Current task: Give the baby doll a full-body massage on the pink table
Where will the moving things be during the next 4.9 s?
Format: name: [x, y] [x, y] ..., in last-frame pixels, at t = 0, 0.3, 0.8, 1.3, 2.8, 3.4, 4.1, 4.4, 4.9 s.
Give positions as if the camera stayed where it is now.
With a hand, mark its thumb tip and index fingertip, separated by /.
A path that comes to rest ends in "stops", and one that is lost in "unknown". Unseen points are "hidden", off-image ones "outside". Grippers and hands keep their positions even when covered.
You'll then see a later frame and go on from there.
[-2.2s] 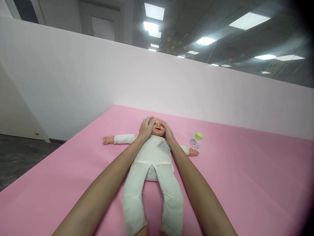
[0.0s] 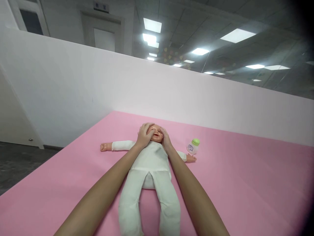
left hand: [153, 130]/[155, 124] [154, 137]/[156, 126] stops
right hand: [160, 128]/[158, 127] [160, 130]/[159, 127] [156, 137]/[159, 129] stops

